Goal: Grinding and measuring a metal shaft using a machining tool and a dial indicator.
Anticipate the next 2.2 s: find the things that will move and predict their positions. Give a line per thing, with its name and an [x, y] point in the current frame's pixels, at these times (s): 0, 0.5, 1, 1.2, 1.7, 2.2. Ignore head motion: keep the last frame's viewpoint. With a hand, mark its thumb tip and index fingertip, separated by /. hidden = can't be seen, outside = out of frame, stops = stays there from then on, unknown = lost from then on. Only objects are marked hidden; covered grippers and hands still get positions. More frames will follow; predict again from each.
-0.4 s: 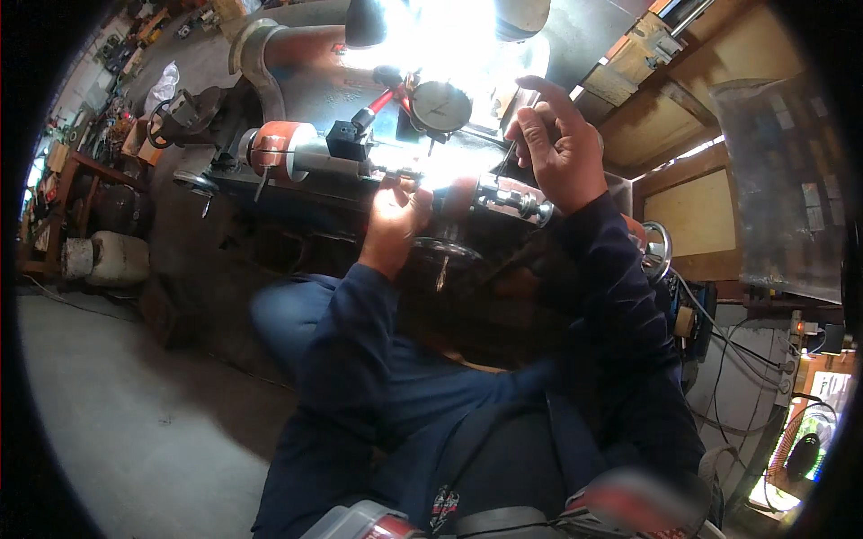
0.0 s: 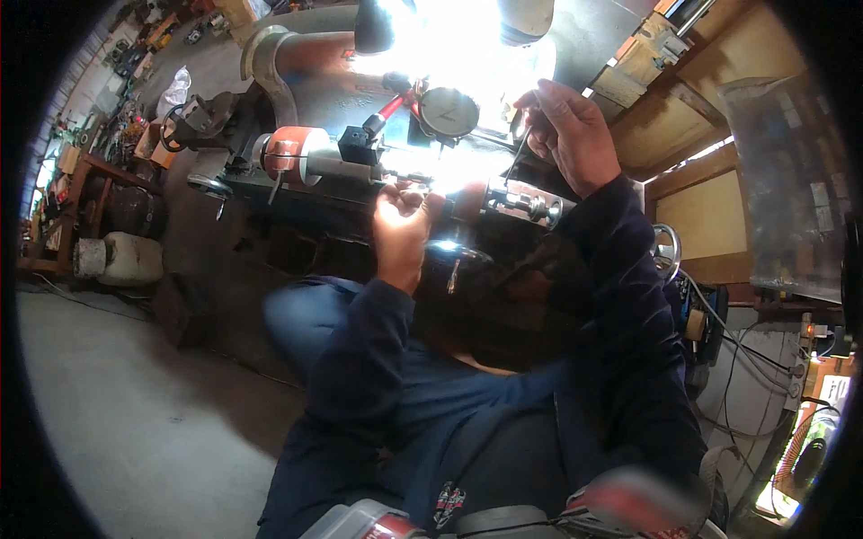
left hand: [435, 190]/[420, 186] [432, 189]/[422, 191] [439, 196]/[436, 196] [444, 188]/[439, 195] [420, 178]/[419, 198] [431, 189]/[416, 200]
right hand: [545, 87]/[515, 104] [523, 87]/[510, 96] [616, 90]/[594, 91] [682, 178]/[682, 168] [669, 275]/[666, 271] [676, 233]/[672, 234]

